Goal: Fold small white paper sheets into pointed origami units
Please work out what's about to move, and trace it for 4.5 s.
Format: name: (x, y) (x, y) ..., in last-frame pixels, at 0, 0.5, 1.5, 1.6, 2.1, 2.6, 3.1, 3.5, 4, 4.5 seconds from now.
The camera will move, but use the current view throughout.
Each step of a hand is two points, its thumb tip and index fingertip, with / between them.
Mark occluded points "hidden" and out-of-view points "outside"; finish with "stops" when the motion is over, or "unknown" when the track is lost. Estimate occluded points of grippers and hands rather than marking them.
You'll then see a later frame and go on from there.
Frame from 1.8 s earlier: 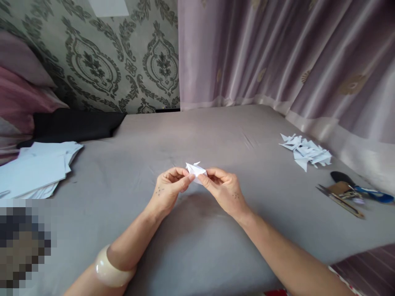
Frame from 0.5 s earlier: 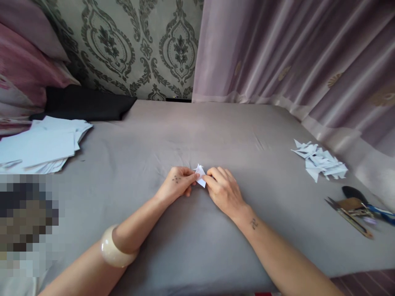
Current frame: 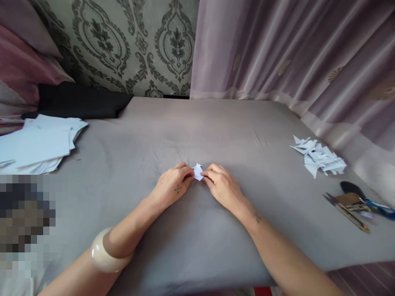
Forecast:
white folded origami crane: (197, 172) (198, 170) (198, 170) (198, 170) (202, 167) (207, 165) (205, 163) (201, 160) (200, 162) (201, 165)
left hand: (190, 177)/(195, 179) (192, 172)/(193, 176) (191, 173)/(190, 173) (192, 174)/(191, 174) (197, 173)/(197, 175) (206, 172)/(204, 173) (206, 168)/(205, 171) (199, 165)/(198, 163) (199, 165)/(201, 166) (192, 166)/(196, 159)
right hand: (205, 177)/(200, 176) (205, 172)/(203, 177) (205, 173)/(208, 176) (206, 173)/(208, 176) (205, 174)/(207, 172) (206, 173)/(208, 167) (206, 168)/(205, 167) (210, 168)/(208, 169) (207, 170)/(206, 171) (208, 173)/(204, 175)

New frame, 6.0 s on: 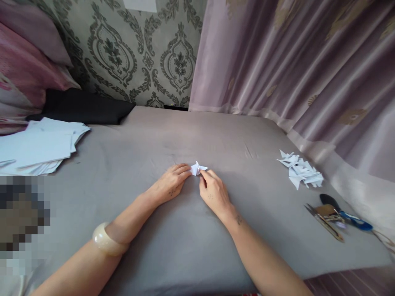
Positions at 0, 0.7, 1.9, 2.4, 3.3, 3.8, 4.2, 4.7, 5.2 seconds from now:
white folded origami crane: (197, 169) (196, 167) (191, 170) (259, 137) (254, 135) (257, 136) (257, 136) (243, 136) (186, 179)
left hand: (186, 178)/(195, 175) (196, 183)/(197, 176) (181, 172)/(185, 172) (185, 171)/(184, 171) (184, 172)/(184, 171) (183, 172)/(183, 171) (184, 173)/(183, 171) (189, 170)/(187, 167) (192, 177)/(190, 177)
right hand: (203, 179)/(197, 172) (200, 182)/(194, 173) (194, 172)/(194, 174) (256, 139)/(261, 139) (249, 139)/(254, 138) (248, 157)/(251, 154) (250, 147)/(254, 143) (240, 142)/(238, 140) (194, 195)/(183, 182)

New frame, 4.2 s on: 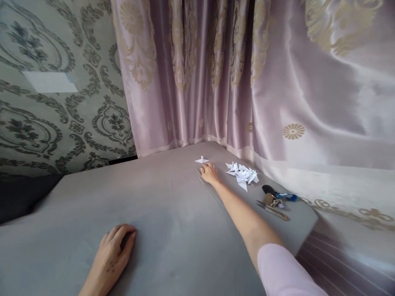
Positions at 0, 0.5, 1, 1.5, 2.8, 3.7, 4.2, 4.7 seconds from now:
white folded origami crane: (202, 160) (189, 165) (117, 249) (128, 244) (133, 257) (133, 257) (127, 257) (131, 256)
left hand: (135, 234)/(136, 232) (138, 228)/(138, 225) (130, 240)/(130, 240) (136, 243)/(139, 242) (144, 242)/(145, 241) (144, 241)/(145, 245) (132, 242)/(137, 242) (136, 245)/(136, 250)
right hand: (200, 171)/(203, 166) (189, 171)/(189, 169) (135, 264)/(119, 253) (149, 237)/(148, 242) (151, 245)/(145, 249) (154, 241)/(149, 250) (150, 251)/(146, 244) (142, 255)/(142, 262)

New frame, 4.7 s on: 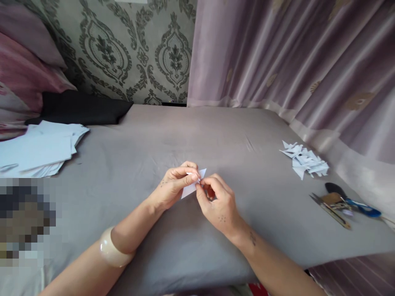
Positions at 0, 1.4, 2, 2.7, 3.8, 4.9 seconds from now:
white folded origami crane: (195, 183) (254, 133) stops
left hand: (199, 177)/(198, 181) (188, 161)/(189, 158) (179, 161)/(178, 160) (45, 141)/(40, 140) unknown
right hand: (200, 186)/(200, 190) (253, 135)/(258, 136) (235, 171)/(232, 164) (233, 169)/(233, 161) (232, 169)/(233, 161) (212, 164)/(208, 163)

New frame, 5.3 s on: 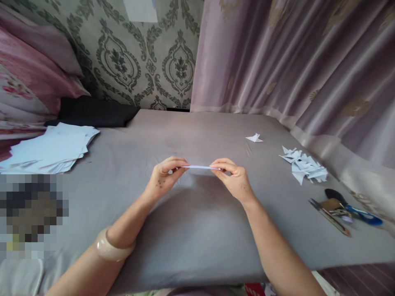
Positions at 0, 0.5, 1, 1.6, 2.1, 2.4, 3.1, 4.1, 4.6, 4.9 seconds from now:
white square paper sheet: (199, 167) (198, 172) (198, 176) (197, 176) (197, 176) (198, 176) (197, 176) (196, 176) (193, 176) (192, 176)
left hand: (187, 169)/(190, 169) (186, 180)/(194, 181) (187, 177)/(185, 187) (187, 174)/(184, 183) (186, 174)/(183, 183) (186, 173)/(183, 183) (186, 173)/(182, 183) (192, 175)/(190, 178) (184, 180)/(190, 175) (182, 181)/(190, 177)
right hand: (214, 170)/(210, 169) (215, 181)/(205, 182) (211, 177)/(214, 187) (209, 174)/(214, 181) (209, 174)/(214, 181) (209, 173)/(214, 181) (210, 173)/(213, 181) (203, 175)/(201, 178) (188, 180)/(199, 175) (188, 182)/(199, 174)

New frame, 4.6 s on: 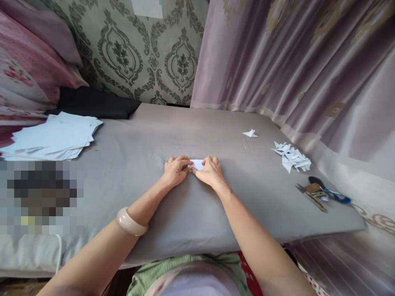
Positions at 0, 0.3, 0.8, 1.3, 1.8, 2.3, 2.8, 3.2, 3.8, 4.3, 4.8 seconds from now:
white square paper sheet: (197, 164) (196, 164) (199, 165) (204, 165) (200, 165) (206, 165) (206, 166) (206, 166) (206, 160) stops
left hand: (189, 168)/(194, 164) (187, 169)/(194, 166) (187, 168)/(194, 168) (197, 167)/(195, 169) (184, 168)/(181, 165) (195, 160)/(199, 158) (194, 169)/(205, 162) (197, 165)/(205, 163) (199, 162)/(205, 163) (201, 164)/(201, 168) (200, 159)/(198, 165)
right hand: (192, 168)/(202, 164) (193, 169)/(202, 164) (211, 172)/(207, 167) (215, 163)/(208, 163) (208, 166)/(207, 158) (211, 169)/(215, 165) (214, 166)/(212, 168) (213, 166)/(213, 169) (215, 163)/(212, 161) (213, 164)/(210, 169) (210, 160)/(211, 166)

